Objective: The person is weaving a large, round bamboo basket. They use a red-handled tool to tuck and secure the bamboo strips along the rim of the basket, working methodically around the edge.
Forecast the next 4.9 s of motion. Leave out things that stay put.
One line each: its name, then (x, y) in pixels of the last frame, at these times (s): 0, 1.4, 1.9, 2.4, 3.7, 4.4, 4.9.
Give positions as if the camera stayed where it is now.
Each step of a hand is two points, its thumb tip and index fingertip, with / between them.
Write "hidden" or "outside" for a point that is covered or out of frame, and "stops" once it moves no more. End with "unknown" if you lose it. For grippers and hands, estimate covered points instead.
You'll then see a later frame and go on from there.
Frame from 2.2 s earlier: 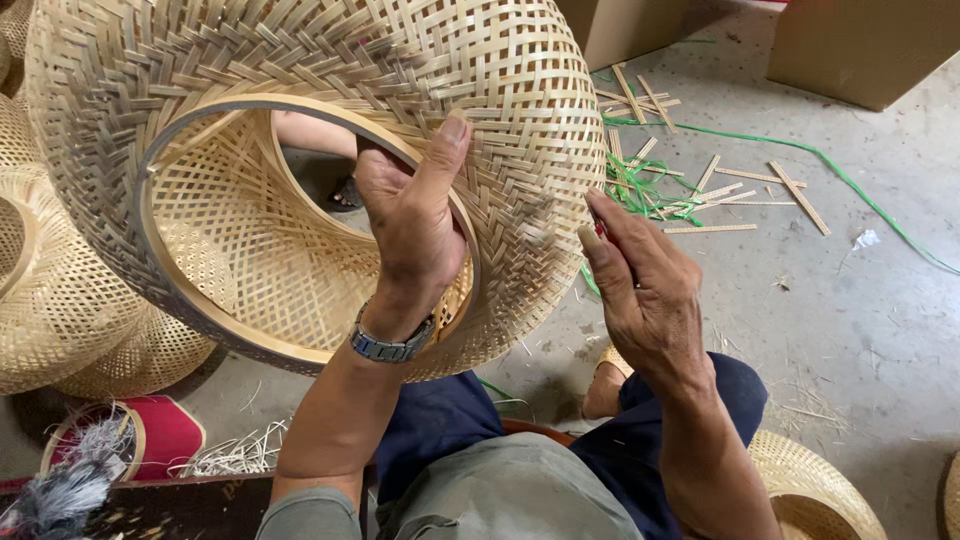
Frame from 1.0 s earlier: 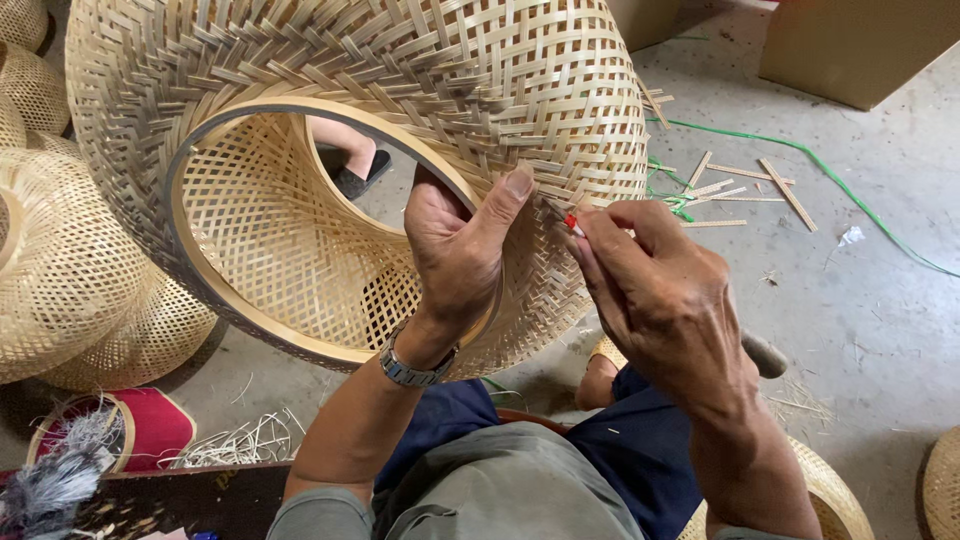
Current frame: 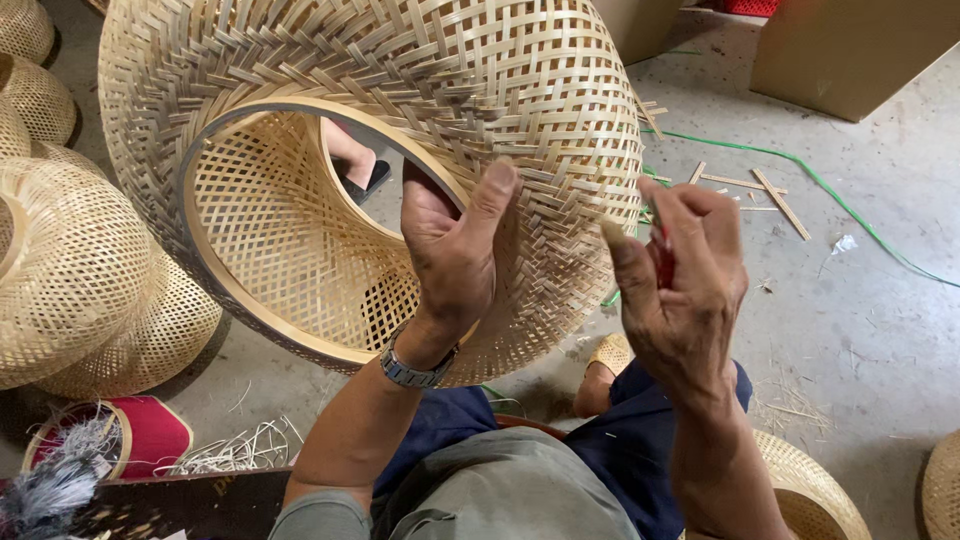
large round woven bamboo basket: (370, 165) (362, 149) (368, 151) (368, 148) (412, 161) (383, 152) (382, 151)
red-handled knife tool: (666, 273) (641, 265) (634, 277) (628, 269) hidden (627, 284) hidden
left hand: (496, 178)/(478, 159) (458, 146)/(456, 132) (490, 180)/(475, 166) (524, 183)/(512, 184) (485, 164)/(464, 132) (539, 189)/(512, 172) (530, 180)/(506, 161)
right hand: (609, 237)/(645, 185) (612, 241)/(619, 195) (591, 256)/(617, 196) (580, 249)/(608, 164) (688, 238)/(677, 201) (585, 255)/(608, 183) (615, 235)/(639, 187)

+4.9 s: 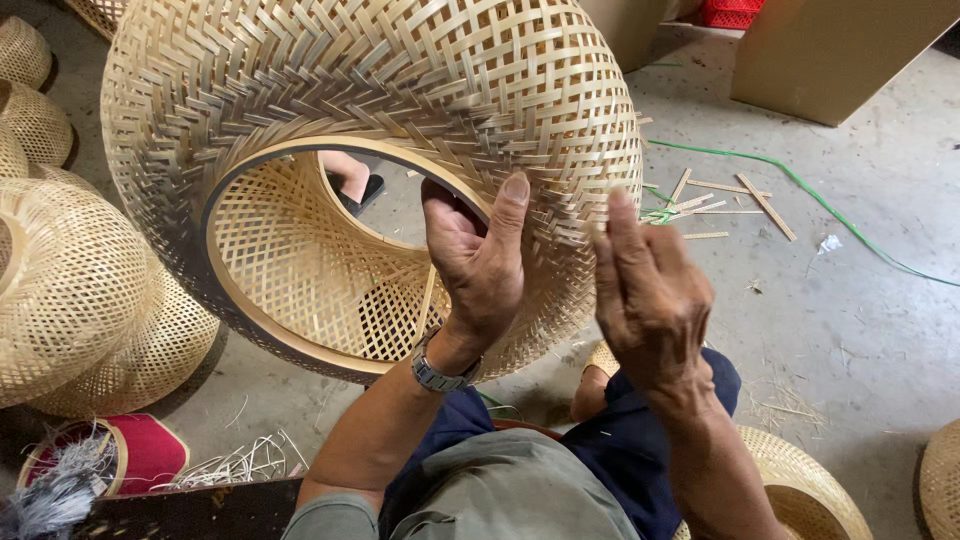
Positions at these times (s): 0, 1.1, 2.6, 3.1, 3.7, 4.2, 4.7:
large round woven bamboo basket: (372, 168) (393, 172) (388, 171) (390, 172) (423, 187) (485, 189) (424, 167)
red-handled knife tool: hidden hidden (630, 293) (656, 304) (719, 264) (720, 323) (608, 360)
left hand: (515, 189)/(492, 172) (496, 113)/(477, 82) (470, 150)/(477, 149) (470, 156)/(486, 150) (510, 196)/(518, 215) (492, 108)/(498, 111) (470, 97)/(470, 94)
right hand: (601, 239)/(622, 192) (640, 241)/(655, 194) (586, 270)/(611, 201) (574, 280)/(553, 230) (687, 204)/(714, 150) (708, 263)/(685, 256) (628, 292)/(603, 300)

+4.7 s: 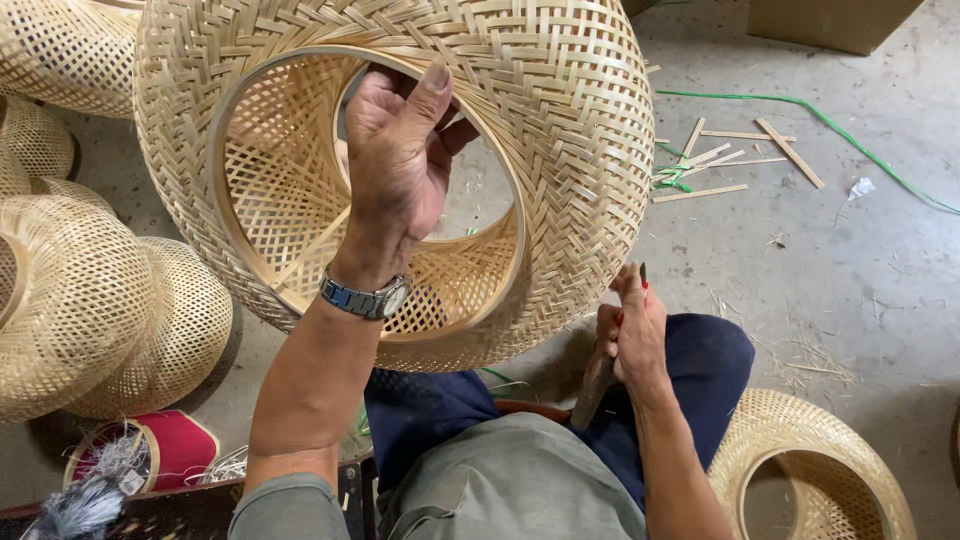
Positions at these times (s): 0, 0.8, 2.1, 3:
large round woven bamboo basket: (393, 150) (330, 124) (410, 140) (420, 161)
red-handled knife tool: (612, 342) (646, 308) (653, 305) (620, 342)
left hand: (435, 70)/(436, 67) (412, 97)/(418, 93) (450, 41)/(473, 62) (550, 116)/(570, 115)
right hand: (630, 271)/(606, 279) (641, 260)/(626, 238) (622, 252)/(646, 202) (619, 283)/(609, 274)

